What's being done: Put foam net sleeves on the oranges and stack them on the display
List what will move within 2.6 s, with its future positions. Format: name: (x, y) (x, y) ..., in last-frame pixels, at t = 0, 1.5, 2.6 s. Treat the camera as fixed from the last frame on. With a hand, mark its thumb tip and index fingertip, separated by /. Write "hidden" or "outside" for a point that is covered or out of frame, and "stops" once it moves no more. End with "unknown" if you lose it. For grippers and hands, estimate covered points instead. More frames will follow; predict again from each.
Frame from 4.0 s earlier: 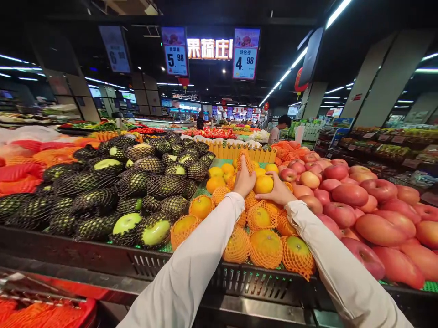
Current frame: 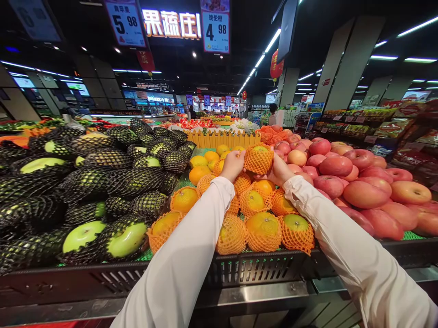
orange foam net sleeve: (259, 161) (254, 157) (210, 152)
orange: (259, 158) (252, 153) (210, 151)
left hand: (245, 153)/(245, 158) (263, 165)/(248, 148) (220, 155)/(203, 141)

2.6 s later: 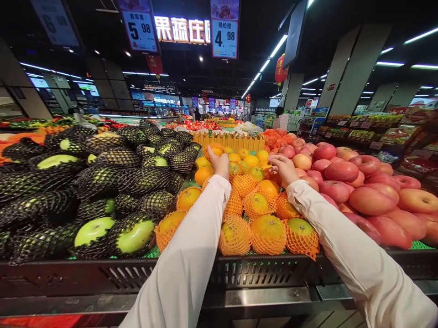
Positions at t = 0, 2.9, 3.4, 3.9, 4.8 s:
orange foam net sleeve: (215, 154) (228, 153) stops
orange: (216, 153) (228, 154) stops
orange foam net sleeve: hidden hidden hidden (240, 140) (281, 154)

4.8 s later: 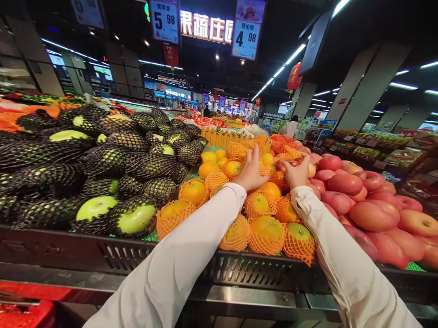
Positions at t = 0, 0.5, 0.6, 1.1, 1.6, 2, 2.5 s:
orange foam net sleeve: (287, 159) (302, 141) (286, 142) (269, 159) (274, 162) (266, 160) (266, 159)
left hand: (267, 177)/(259, 148) (274, 173)/(269, 156) (272, 167)/(268, 153) (258, 159)/(257, 161) (266, 167)/(266, 159) (252, 165)/(260, 161) (255, 158)/(256, 161)
right hand: (283, 160)/(296, 153) (303, 149)/(298, 148) (291, 152)/(287, 149) (273, 162)/(279, 162) (273, 157)/(275, 161) (278, 154)/(274, 167) (279, 158)/(277, 160)

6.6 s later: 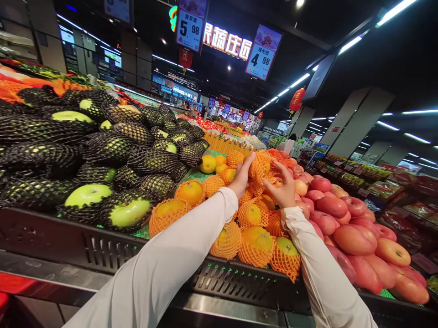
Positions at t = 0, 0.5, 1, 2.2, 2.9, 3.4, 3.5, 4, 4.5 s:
orange foam net sleeve: (261, 166) (264, 168) (270, 169) (270, 171) (265, 171) (256, 170) (258, 169) (264, 163) (260, 165)
orange: (255, 165) (253, 163) (260, 165) (268, 170) (264, 171) (256, 168) (257, 167) (262, 162) (259, 165)
left hand: (252, 153)/(255, 159) (246, 152)/(257, 158) (262, 159)/(253, 160) (259, 157)/(264, 163) (261, 159)/(265, 160) unknown
right hand: (261, 179)/(271, 161) (264, 179)/(265, 166) (269, 182)/(274, 165) (269, 179)/(266, 176) (263, 181)/(272, 166) (259, 181)/(263, 168) (261, 180)/(265, 170) (267, 173)/(274, 172) (276, 170)/(267, 173)

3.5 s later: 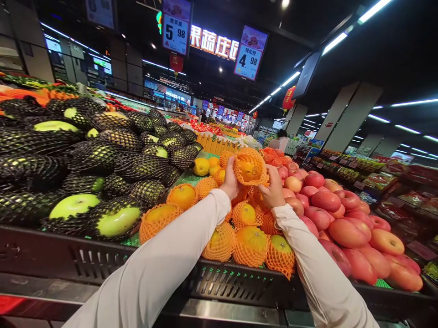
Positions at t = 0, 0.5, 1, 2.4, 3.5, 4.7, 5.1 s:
orange foam net sleeve: (250, 169) (253, 162) (248, 165) (261, 169) (254, 170) (193, 172) (192, 174)
orange: (249, 167) (251, 162) (247, 164) (262, 169) (254, 171) (194, 172) (193, 174)
right hand: (253, 179)/(257, 169) (258, 172)/(266, 170) (266, 168)/(259, 171) (264, 172)/(262, 162) (249, 180)/(264, 160) (276, 177)/(275, 176) (261, 177)/(261, 177)

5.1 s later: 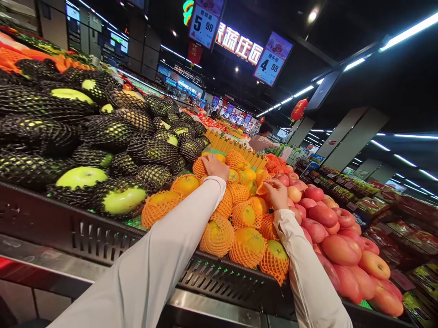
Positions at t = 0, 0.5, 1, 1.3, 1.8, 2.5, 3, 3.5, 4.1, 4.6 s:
orange: hidden hidden hidden hidden (217, 149) (261, 170) (254, 170) (257, 173) (251, 165) (255, 168)
left hand: (225, 164)/(215, 162) (215, 159)/(215, 155) (213, 161)/(211, 153) (211, 160)/(208, 153) (219, 159)/(214, 139) (267, 161)/(265, 165) (270, 170)/(249, 163) (270, 174)/(261, 167) (266, 171)/(243, 156) (268, 176)/(251, 155)
right hand: (266, 182)/(265, 182) (260, 184)/(260, 183) (269, 187)/(260, 187) (267, 189)/(253, 187) (267, 181)/(270, 169) (258, 186)/(260, 180) (252, 188)/(256, 174) (253, 187)/(262, 168) (252, 190)/(260, 188) (269, 174)/(273, 181)

